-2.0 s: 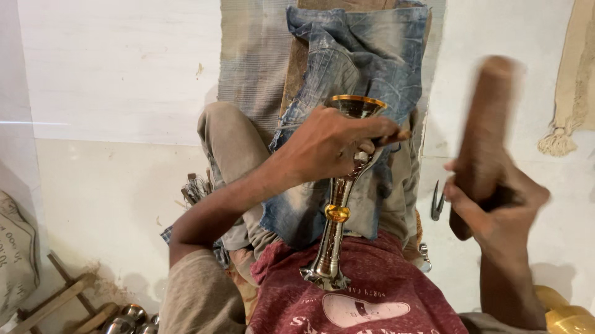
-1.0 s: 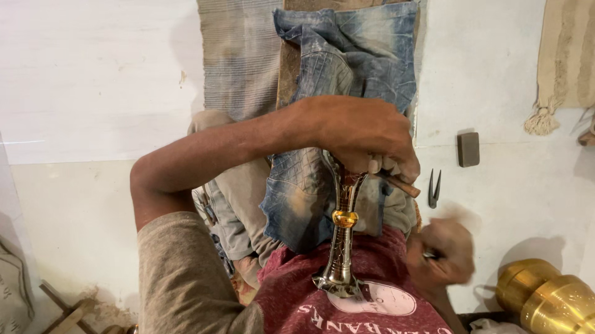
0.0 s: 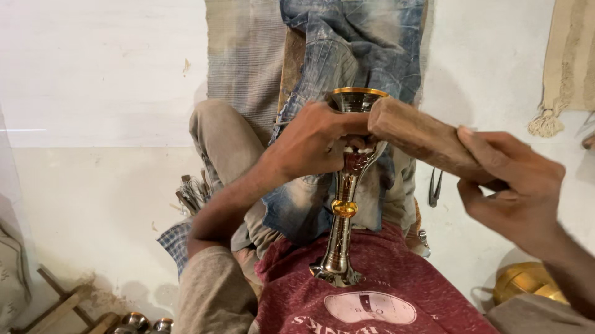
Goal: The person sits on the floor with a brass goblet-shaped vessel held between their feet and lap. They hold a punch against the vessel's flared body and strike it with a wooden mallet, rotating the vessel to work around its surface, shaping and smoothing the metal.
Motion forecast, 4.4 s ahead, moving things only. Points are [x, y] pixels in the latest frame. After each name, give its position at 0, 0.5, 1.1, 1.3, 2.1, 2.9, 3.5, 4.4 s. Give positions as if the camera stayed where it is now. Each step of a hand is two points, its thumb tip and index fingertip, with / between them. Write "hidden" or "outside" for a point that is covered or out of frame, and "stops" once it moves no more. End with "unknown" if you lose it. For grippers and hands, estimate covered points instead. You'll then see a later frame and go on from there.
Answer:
wooden mallet stick: [437, 144] [435, 115] [431, 109] [444, 149] [438, 215] [455, 148] [395, 131] [479, 191]
small metal punch: hidden hidden [375, 131] [377, 140] [384, 176] [360, 146] [369, 152] [383, 160]
left hand: [364, 145]/[381, 131] [345, 140]/[350, 119] [354, 150]/[376, 123] [358, 145]/[386, 129] [356, 144]/[379, 159] [336, 151]/[354, 136] [322, 153]/[331, 143] [345, 157]/[379, 147]
right hand: [462, 174]/[473, 123] [508, 148]/[464, 88] [441, 158]/[446, 108] [476, 178]/[494, 137] [435, 225]/[439, 223] [479, 188]/[468, 128] [504, 165]/[425, 120] [469, 212]/[473, 198]

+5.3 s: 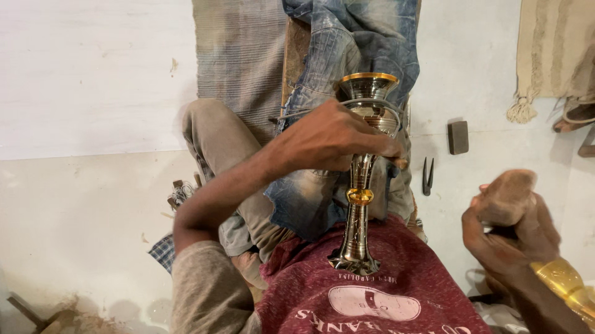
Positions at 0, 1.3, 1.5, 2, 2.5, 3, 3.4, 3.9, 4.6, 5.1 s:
wooden mallet stick: [505, 199] [423, 119] [441, 117] [474, 140] [469, 183] [478, 176] [453, 126] [416, 125] [434, 122] [479, 136]
small metal punch: [394, 160] [375, 136] [372, 133] [389, 138] [402, 157] [395, 157] [366, 140] hidden hidden [388, 141]
left hand: [363, 134]/[401, 148] [347, 141]/[357, 128] [353, 140]/[366, 120] [355, 156]/[380, 132] [374, 145]/[403, 148] [361, 149]/[394, 144] [348, 154]/[361, 133] [336, 152]/[346, 139] [349, 145]/[363, 131] [358, 157]/[381, 131]
right hand: [469, 203]/[489, 185] [495, 144]/[433, 97] [488, 159]/[463, 98] [507, 186]/[495, 123] [472, 198]/[487, 175] [490, 187]/[488, 161] [511, 162]/[466, 115] [505, 141]/[431, 103] [493, 150]/[451, 113] [500, 172]/[495, 117]

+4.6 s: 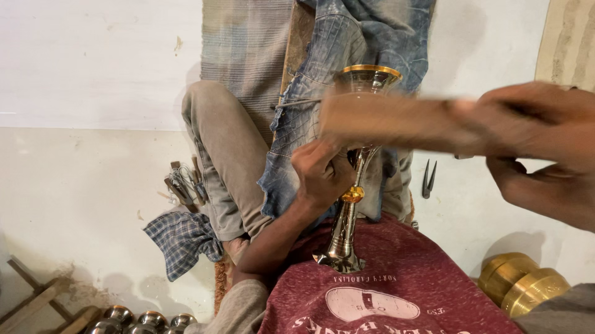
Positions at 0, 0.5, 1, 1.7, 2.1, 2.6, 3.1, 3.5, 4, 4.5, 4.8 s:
wooden mallet stick: [428, 123] [475, 142] [440, 176] [423, 217] [430, 181] [459, 116] [421, 118] [422, 107] [440, 93] [459, 130] [491, 179]
small metal punch: hidden [381, 139] [381, 154] [381, 175] [360, 144] [362, 139] [367, 141] [371, 143] [364, 138] [391, 146] [408, 152]
left hand: [341, 140]/[355, 127] [349, 153]/[374, 129] [357, 151]/[389, 147] [356, 150]/[394, 171] [352, 150]/[362, 131] [346, 140]/[365, 132] [343, 144]/[350, 131] [349, 140]/[358, 128] [347, 145]/[357, 132] [356, 170]/[383, 135] [369, 159]/[409, 140]
right hand: [488, 159]/[445, 115] [493, 182]/[492, 123] [460, 200]/[479, 177] [428, 233]/[453, 212] [408, 204]/[435, 169] [485, 166]/[476, 104] [510, 137]/[437, 95] [497, 132]/[441, 81] [500, 145]/[453, 93] [503, 156]/[510, 102] [476, 193]/[489, 170]

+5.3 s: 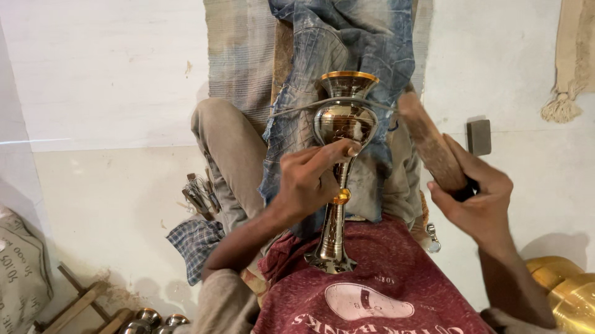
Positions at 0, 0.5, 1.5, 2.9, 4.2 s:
wooden mallet stick: [435, 148] [419, 136] [438, 147] [429, 157] [436, 176]
small metal punch: [351, 150] hidden hidden hidden [415, 154]
left hand: [328, 155]/[353, 137] [328, 155]/[333, 141] [340, 168]/[352, 133] [347, 168]/[349, 158] [385, 158]/[412, 137]
right hand: [433, 187]/[451, 142] [497, 150]/[433, 116] [500, 175]/[460, 133] [466, 177]/[454, 144] [445, 211]/[448, 205]

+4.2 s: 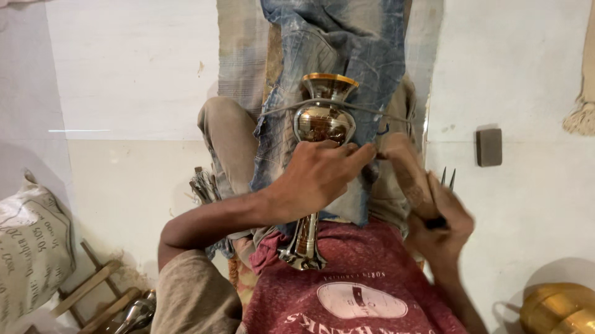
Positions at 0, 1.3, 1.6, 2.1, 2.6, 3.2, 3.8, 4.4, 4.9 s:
wooden mallet stick: [411, 181] [383, 211] [386, 204] [346, 142] [344, 154] [409, 157] [465, 219] [391, 186] [424, 209]
small metal punch: [377, 156] [255, 169] [286, 140] [311, 153] [329, 152] [351, 150] [355, 172] [356, 168] [358, 176]
shiny metal vase with gold rim: [315, 171] [292, 182] [296, 176] [309, 172] [315, 171] [312, 171] stops
left hand: [348, 159]/[373, 139] [262, 178]/[259, 159] [293, 146]/[286, 127] [300, 159]/[302, 141] [308, 160]/[312, 156] [316, 166]/[336, 146] [333, 162]/[357, 163] [336, 149]/[360, 155] [341, 150]/[363, 159]
right hand: [418, 216]/[420, 211] [348, 232]/[356, 237] [335, 192]/[347, 170] [373, 186]/[375, 143] [414, 174]/[368, 147] [412, 204]/[416, 165] [409, 215]/[411, 215] [379, 217]/[404, 189] [393, 215]/[411, 208]

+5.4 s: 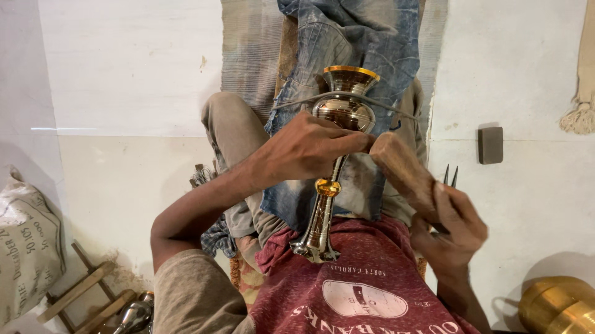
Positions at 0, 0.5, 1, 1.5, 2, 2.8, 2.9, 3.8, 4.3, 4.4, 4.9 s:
wooden mallet stick: [409, 179] [414, 162] [422, 155] [459, 149] [433, 171] [418, 182] [417, 182] [420, 179] [450, 186] [416, 167] [415, 139]
small metal punch: [368, 147] [347, 124] [367, 133] [384, 141] [391, 143] [403, 146] [402, 145] [400, 155] [382, 149] [372, 142] [318, 102]
left hand: [345, 142]/[376, 144] [341, 140]/[348, 118] [339, 149]/[349, 130] [343, 157]/[370, 136] [367, 145]/[388, 140] [367, 131]/[403, 132] [367, 130]/[401, 133] [370, 135]/[408, 145] [350, 140]/[384, 141] [347, 137]/[375, 132] [329, 115]/[320, 90]
right hand: [429, 209]/[443, 190] [402, 199]/[426, 162] [441, 194]/[463, 153] [457, 195]/[466, 158] [440, 206]/[458, 184] [397, 210]/[425, 183] [396, 210]/[426, 181] [418, 205]/[435, 190] [442, 203]/[454, 188] [439, 202]/[455, 171] [391, 181]/[417, 136]

